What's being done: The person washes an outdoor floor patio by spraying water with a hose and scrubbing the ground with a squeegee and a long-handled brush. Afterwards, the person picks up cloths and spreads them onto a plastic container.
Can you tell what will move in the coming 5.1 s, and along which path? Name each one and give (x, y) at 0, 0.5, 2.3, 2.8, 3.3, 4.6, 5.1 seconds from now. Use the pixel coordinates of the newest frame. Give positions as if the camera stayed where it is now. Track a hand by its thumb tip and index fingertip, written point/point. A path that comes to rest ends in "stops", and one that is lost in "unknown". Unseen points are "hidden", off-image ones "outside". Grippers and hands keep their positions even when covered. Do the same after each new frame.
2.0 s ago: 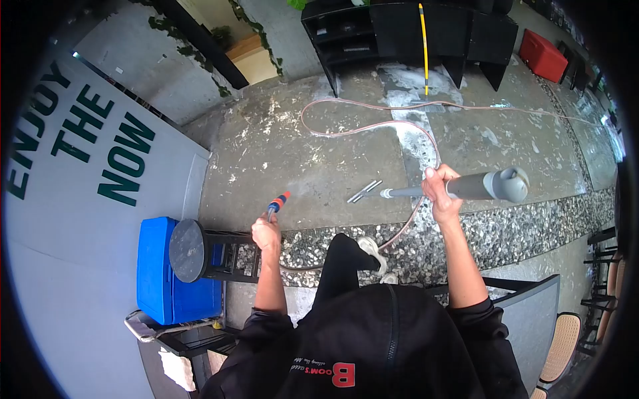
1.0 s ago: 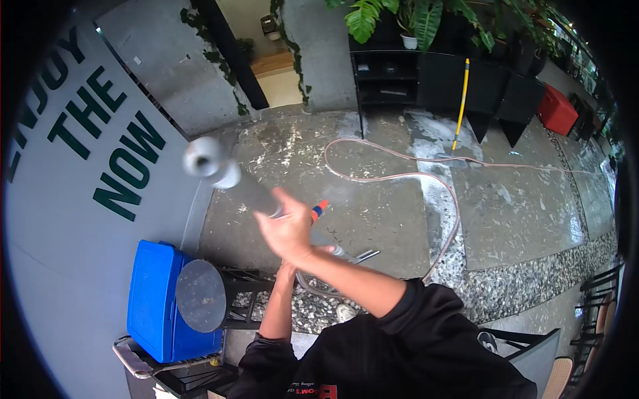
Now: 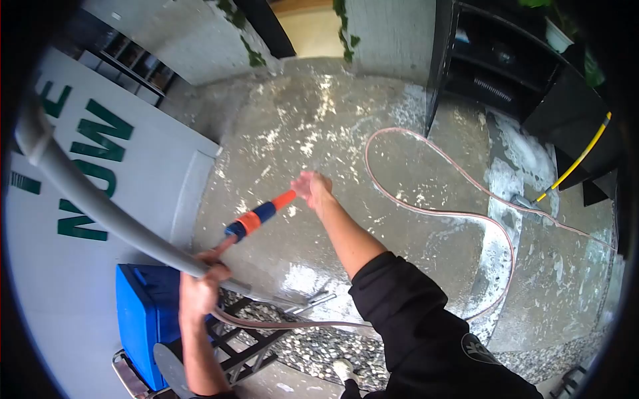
garden hose with orange and blue nozzle: (256, 217) (215, 192) (151, 386) hidden (195, 331) outside outside
gray long-handled floor squeegee: (185, 263) (239, 257) (316, 364) (181, 332) (198, 358) outside outside
left hand: (224, 273)/(227, 243) (187, 220)/(192, 213) (159, 288)/(162, 277) (159, 317)/(163, 304) (181, 347)/(184, 335) outside outside
right hand: (308, 172)/(302, 174) (413, 220)/(416, 215) unknown

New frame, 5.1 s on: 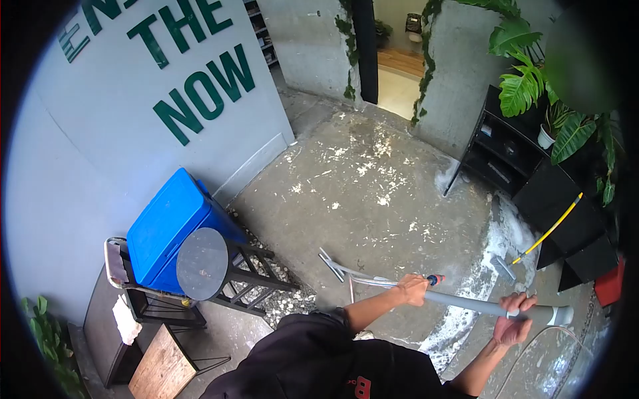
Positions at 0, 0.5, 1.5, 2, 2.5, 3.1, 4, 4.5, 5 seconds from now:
garden hose with orange and blue nozzle: (433, 280) (338, 175) (319, 120) (337, 112) (353, 108) (354, 107) (356, 120) (370, 125) (375, 127)
gray long-handled floor squeegee: (444, 299) (418, 259) (428, 93) (451, 124) (456, 129) (447, 130) (387, 110) (393, 120) (393, 120)
left hand: (417, 298)/(426, 292) (324, 188)/(331, 182) (308, 132)/(306, 127) (329, 121)/(325, 116) (346, 118)/(342, 114) (349, 117)/(344, 114) (351, 122)/(353, 130) (363, 121)/(368, 133) (375, 119)/(377, 131)
right hand: (532, 332)/(528, 306) (520, 252)/(520, 248) (447, 72)/(447, 75) (469, 117)/(469, 120) (475, 124)/(475, 128) (456, 126)/(459, 129) (384, 54)/(370, 59) (371, 118)/(373, 124) (373, 122)/(374, 128)

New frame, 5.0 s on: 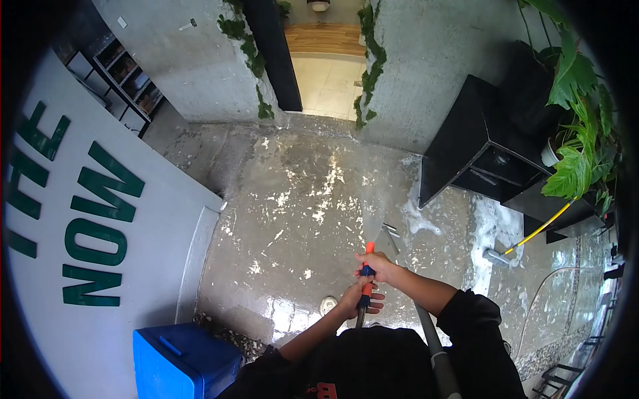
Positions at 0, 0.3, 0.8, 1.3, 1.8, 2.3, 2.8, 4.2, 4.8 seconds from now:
right hand: (356, 252)/(359, 260) (356, 255)/(361, 262) (353, 259)/(360, 264) (359, 254)/(370, 259) (361, 255)/(372, 258) (357, 255)/(364, 260) (357, 258)/(363, 260) (348, 269)/(360, 264) (351, 265)/(362, 261)

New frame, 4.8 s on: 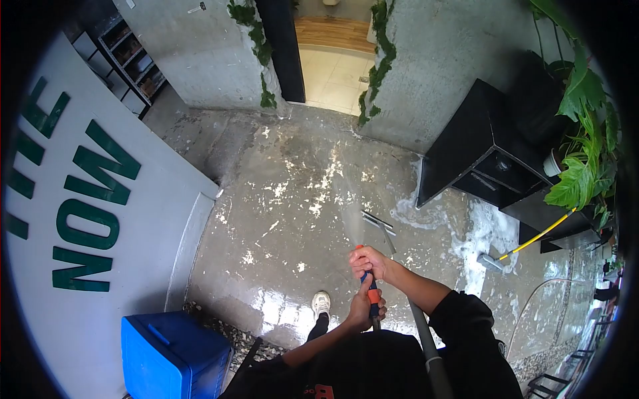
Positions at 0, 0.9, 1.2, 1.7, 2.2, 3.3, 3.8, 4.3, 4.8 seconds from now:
garden hose with orange and blue nozzle: (368, 279) (353, 268) (352, 264) (353, 261) (354, 260) (356, 260) (351, 271) (352, 285) (357, 287)
left hand: (367, 276)/(379, 294) (356, 266)/(364, 284) (356, 263)/(364, 281) unknown
right hand: (352, 260)/(364, 257) (347, 249)/(347, 252) (349, 245)/(343, 248) (349, 244)/(346, 246) (352, 242)/(346, 243) (358, 238)/(349, 237) (352, 248)/(345, 249) (355, 261)/(346, 263) (357, 266)/(350, 267)

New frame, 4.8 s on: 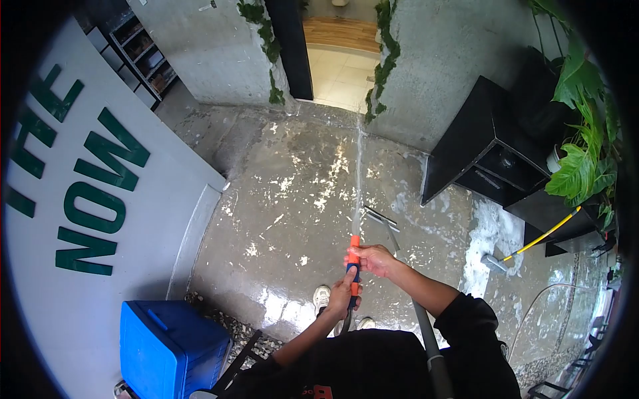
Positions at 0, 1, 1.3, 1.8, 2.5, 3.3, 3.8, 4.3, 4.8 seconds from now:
garden hose with orange and blue nozzle: (353, 269) (301, 272) (288, 282) (298, 309) (275, 338) (225, 320) (224, 290) (218, 293) (235, 267)
gray long-handled floor squeegee: (422, 318) (419, 301) (424, 307) (445, 302) (423, 321) (458, 261) (370, 179) (262, 110) (280, 124)
left hand: (352, 268)/(360, 282) (300, 285)/(302, 285) (289, 296)/(290, 292) (297, 325)/(291, 314) (270, 352)/(270, 340) (221, 332)/(223, 324) (222, 301)/(225, 300) (221, 302)/(221, 302) (236, 274)/(235, 277)
right hand: (353, 248)/(348, 251) (484, 389)/(465, 394) outside outside/(487, 394) outside (553, 331)/(544, 336) (451, 125)/(452, 124) (269, 58)/(273, 60) (305, 104)/(310, 105)

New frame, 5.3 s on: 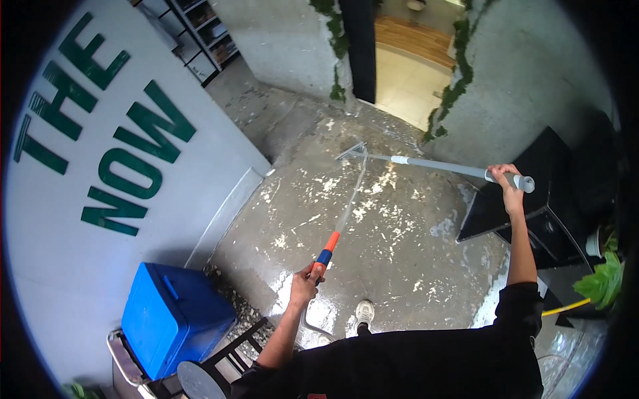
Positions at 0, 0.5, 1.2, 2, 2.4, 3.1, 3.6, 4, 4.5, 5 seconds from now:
garden hose with orange and blue nozzle: (324, 257) (359, 282) (354, 333) (371, 314) (344, 370) outside outside outside outside (321, 398)
gray long-handled floor squeegee: (434, 165) (512, 232) (509, 301) (504, 260) (460, 361) outside outside hidden hidden outside
left hand: (320, 268)/(316, 264) (351, 292)/(347, 285) (345, 344)/(341, 330) (361, 327)/(356, 314) (334, 379)/(331, 363) outside outside outside outside outside/(314, 395)
right hand: (496, 171)/(500, 174) (566, 251)/(568, 255) (559, 308)/(551, 313) (526, 269)/(525, 276) (479, 384)/(477, 388) outside unknown

